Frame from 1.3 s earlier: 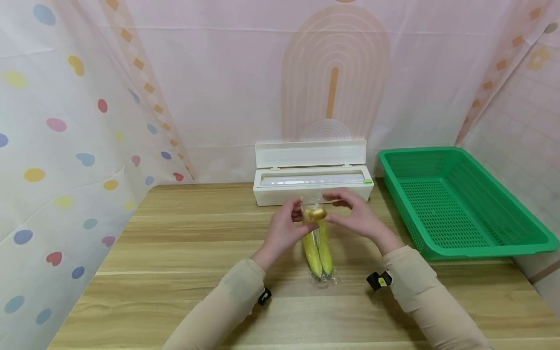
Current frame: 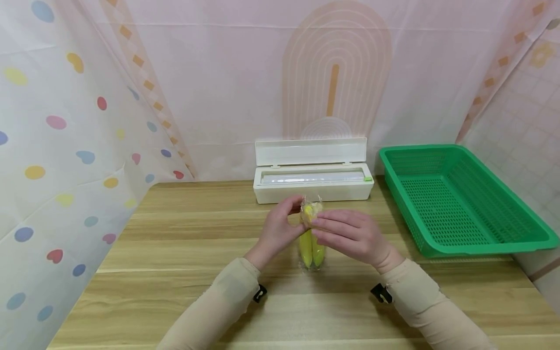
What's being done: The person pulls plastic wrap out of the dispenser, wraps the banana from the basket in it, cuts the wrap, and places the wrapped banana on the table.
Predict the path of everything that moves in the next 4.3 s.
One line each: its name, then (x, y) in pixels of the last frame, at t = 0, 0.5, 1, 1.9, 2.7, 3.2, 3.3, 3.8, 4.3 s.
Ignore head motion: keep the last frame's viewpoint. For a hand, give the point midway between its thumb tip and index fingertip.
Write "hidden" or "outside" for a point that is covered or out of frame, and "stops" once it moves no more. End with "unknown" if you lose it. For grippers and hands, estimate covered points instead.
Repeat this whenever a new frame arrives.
left hand: (295, 211) (296, 213) (296, 215) (294, 221) (290, 216) (301, 217) (301, 218) (305, 216) (308, 220)

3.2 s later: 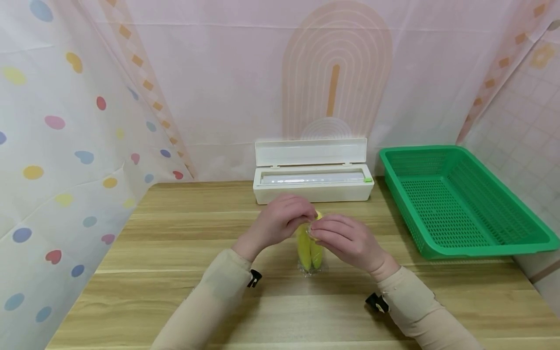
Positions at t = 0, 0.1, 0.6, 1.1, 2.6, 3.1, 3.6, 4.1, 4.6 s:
left hand: (301, 218) (301, 219) (305, 217) (307, 221) (290, 208) (297, 241) stops

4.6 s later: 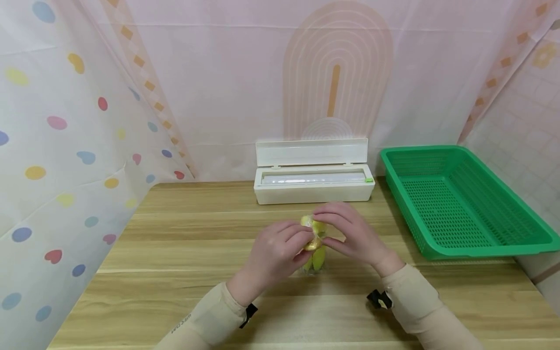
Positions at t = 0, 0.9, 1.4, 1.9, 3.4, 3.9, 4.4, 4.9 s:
plastic-wrapped yellow banana bunch: (315, 241) (317, 241) (317, 240) (316, 239) (307, 230) (308, 225) (307, 227) (307, 230)
left hand: (299, 239) (300, 242) (297, 242) (296, 241) (271, 224) (269, 229) (268, 238) (268, 249)

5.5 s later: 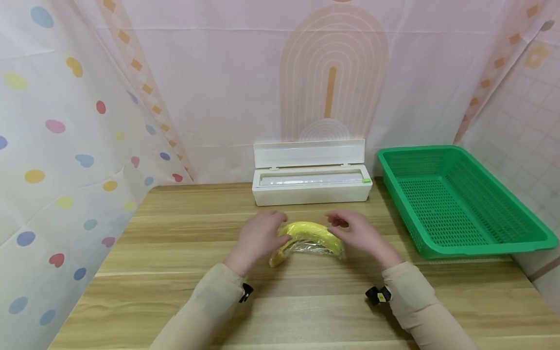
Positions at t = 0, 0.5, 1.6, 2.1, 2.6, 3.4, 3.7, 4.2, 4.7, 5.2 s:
plastic-wrapped yellow banana bunch: (306, 232) (318, 233) (324, 234) (305, 228) (309, 233) (310, 237) stops
left hand: (277, 230) (304, 228) (308, 228) (301, 213) (292, 212) (293, 215) (295, 215) (300, 221) (298, 222) (299, 213)
right hand: (314, 222) (327, 222) (329, 219) (326, 210) (311, 218) (302, 215) stops

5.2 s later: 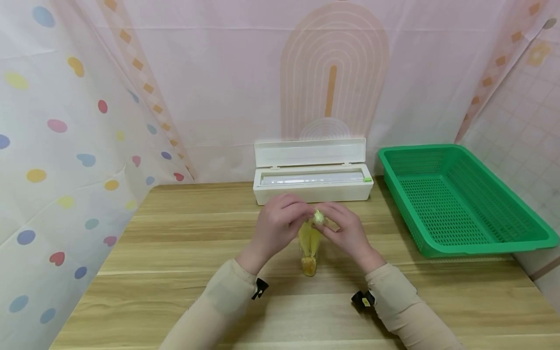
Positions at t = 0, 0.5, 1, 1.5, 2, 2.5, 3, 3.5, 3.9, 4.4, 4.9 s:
left hand: (300, 212) (301, 209) (297, 204) (284, 204) (285, 228) (293, 226) (296, 224) (295, 225) (297, 228) stops
right hand: (300, 216) (298, 216) (299, 220) (300, 220) (301, 219) (301, 220) (301, 225) (304, 232) (307, 232) (301, 226) (302, 232)

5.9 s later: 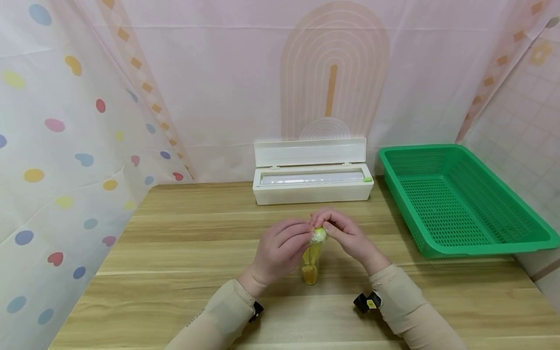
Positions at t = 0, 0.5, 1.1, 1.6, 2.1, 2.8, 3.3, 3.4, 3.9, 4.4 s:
plastic-wrapped yellow banana bunch: (312, 250) (312, 249) (312, 250) (315, 249) (320, 245) (317, 239) (316, 237) (317, 236) (316, 235) (314, 214)
left hand: (300, 235) (296, 235) (293, 238) (290, 235) (287, 237) (283, 233) (276, 230) (275, 230) (273, 226) (267, 221)
right hand: (306, 226) (304, 220) (302, 229) (301, 233) (302, 230) (297, 229) (310, 230) (312, 236) (310, 258) (315, 236)

